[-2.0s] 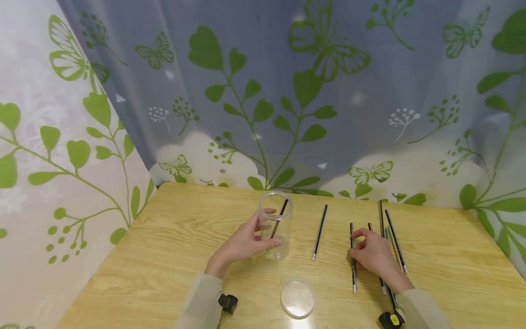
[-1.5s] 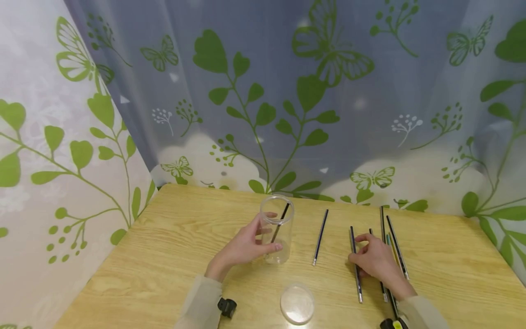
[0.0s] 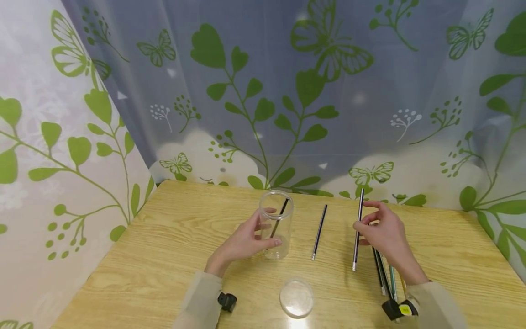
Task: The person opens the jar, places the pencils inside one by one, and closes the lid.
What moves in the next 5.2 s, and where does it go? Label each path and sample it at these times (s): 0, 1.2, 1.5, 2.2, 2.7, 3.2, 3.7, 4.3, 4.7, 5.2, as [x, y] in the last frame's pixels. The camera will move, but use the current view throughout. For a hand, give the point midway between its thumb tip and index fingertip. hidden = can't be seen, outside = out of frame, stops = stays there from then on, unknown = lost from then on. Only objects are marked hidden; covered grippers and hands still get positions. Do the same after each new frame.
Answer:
dark blue striped pencil: [358, 229] [343, 179] [334, 171] [312, 174] [303, 181] [291, 199] [277, 218] stops
right hand: [354, 210] [347, 170] [339, 162] [318, 163] [311, 165] [300, 177] [294, 189] [312, 197] [319, 204] [319, 210]

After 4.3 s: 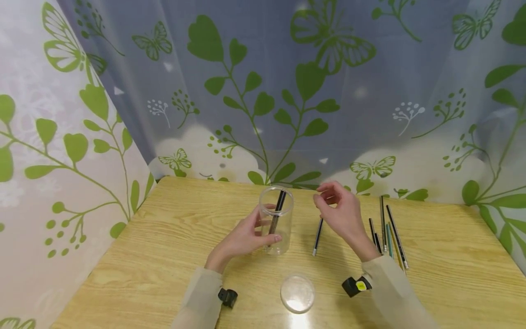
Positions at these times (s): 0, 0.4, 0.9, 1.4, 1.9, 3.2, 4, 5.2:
dark blue striped pencil: [320, 228] [320, 228] [320, 228] [320, 231] [330, 226] [337, 181] [328, 164] [298, 183]
right hand: [313, 193] [320, 200] [320, 206] [319, 211] [329, 206] [344, 166] [339, 151] [306, 167]

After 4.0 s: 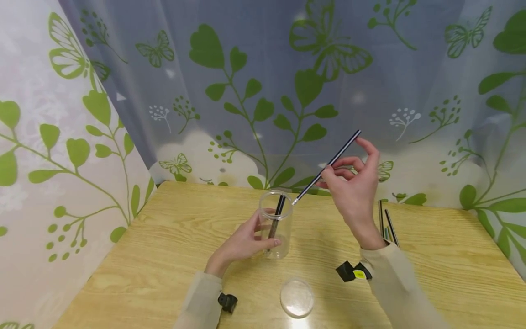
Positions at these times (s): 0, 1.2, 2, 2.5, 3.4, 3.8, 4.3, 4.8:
dark blue striped pencil: [326, 168] [297, 187] [281, 212] [279, 216] stops
right hand: [337, 155] [304, 171] [286, 192] [284, 193] [287, 194] [288, 196] [290, 195] [318, 201]

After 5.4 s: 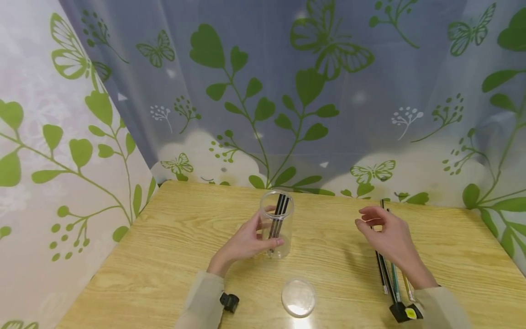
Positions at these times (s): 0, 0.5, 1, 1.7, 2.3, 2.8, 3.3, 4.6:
black pencil with eraser: [388, 277] [388, 277] [388, 277] [389, 273] [389, 266] [390, 250] [388, 235] [361, 186]
right hand: [352, 214] [370, 236] [375, 249] [374, 246] [377, 238] [383, 224] [386, 211] [367, 171]

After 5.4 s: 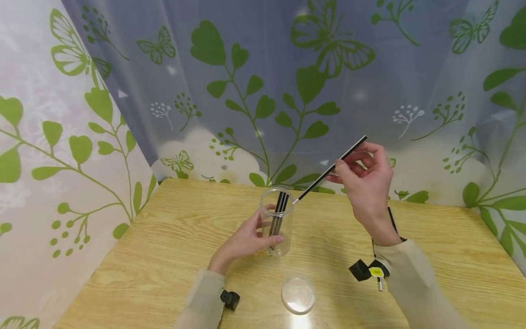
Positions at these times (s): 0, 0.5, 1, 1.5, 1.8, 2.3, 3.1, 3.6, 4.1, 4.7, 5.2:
black pencil with eraser: [330, 170] [320, 170] [297, 177] [288, 182] [285, 187] [283, 195] [281, 216] stops
right hand: [340, 158] [331, 159] [307, 167] [296, 171] [292, 175] [289, 176] [288, 190] [291, 193] [309, 198] [338, 211] [364, 220]

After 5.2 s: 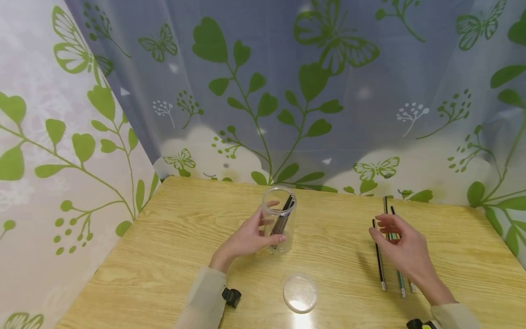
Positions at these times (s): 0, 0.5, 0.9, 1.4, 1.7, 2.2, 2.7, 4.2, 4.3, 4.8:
teal pencil: [398, 265] [398, 265] [398, 265] [396, 261] [399, 260] [398, 256] [400, 238] [380, 202] [378, 201] [364, 191]
right hand: [366, 220] [382, 233] [385, 246] [386, 245] [388, 242] [387, 238] [390, 225] [381, 189] [376, 188] [369, 175]

